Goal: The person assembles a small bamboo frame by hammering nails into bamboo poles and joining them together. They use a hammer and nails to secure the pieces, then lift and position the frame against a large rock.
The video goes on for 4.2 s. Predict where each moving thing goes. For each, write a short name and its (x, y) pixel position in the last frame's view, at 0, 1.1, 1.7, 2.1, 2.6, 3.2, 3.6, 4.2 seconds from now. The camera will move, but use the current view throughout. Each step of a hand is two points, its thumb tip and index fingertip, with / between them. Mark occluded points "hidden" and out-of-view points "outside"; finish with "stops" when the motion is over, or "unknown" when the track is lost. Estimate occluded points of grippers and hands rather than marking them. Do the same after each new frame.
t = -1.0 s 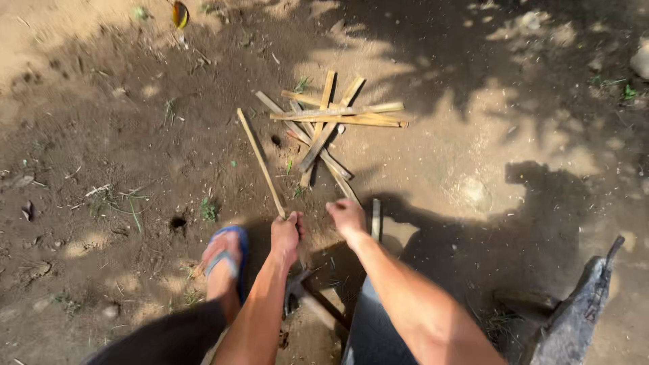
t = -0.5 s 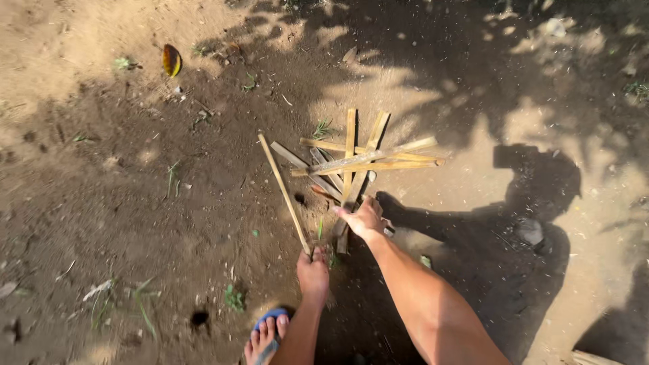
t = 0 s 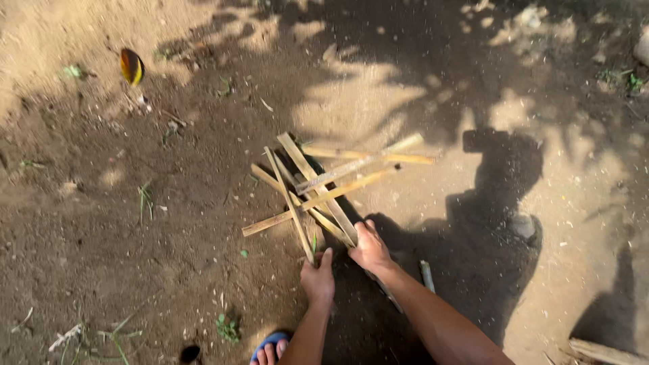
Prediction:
bundle of split bamboo slats: (319, 198) (318, 223) (310, 247) (320, 259) (319, 323) outside outside hidden
left hand: (328, 254)/(325, 259) (328, 252)/(322, 254) (331, 256)/(330, 256) (343, 268)/(319, 270) (348, 321)/(342, 320) outside outside unknown
right hand: (349, 247)/(354, 224) (340, 238)/(355, 203) (326, 245)/(335, 253) (349, 251)/(334, 264) (371, 301)/(338, 315) outside outside unknown

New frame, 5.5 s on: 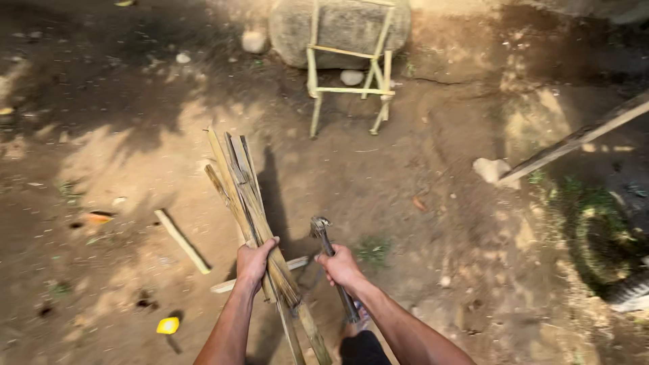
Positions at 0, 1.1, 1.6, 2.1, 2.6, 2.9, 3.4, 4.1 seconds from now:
bundle of split bamboo slats: (260, 238) (363, 158) (391, 127) (351, 137) (315, 155) (303, 163) (296, 163) (298, 158)
claw hammer: (334, 264) (423, 154) (447, 100) (395, 115) (351, 138) (350, 145) (344, 146) (343, 145)
left hand: (276, 240)/(274, 241) (375, 153)/(370, 161) (399, 119)/(393, 129) (356, 128)/(351, 140) (321, 150)/(317, 160) (311, 161)/(306, 171) (300, 166)/(295, 171) (309, 161)/(309, 159)
right hand: (318, 255)/(323, 258) (406, 157)/(408, 159) (429, 108)/(427, 104) (381, 124)/(381, 124) (345, 144)/(345, 140) (342, 150)/(342, 146) (338, 152)/(336, 150) (337, 152)/(335, 151)

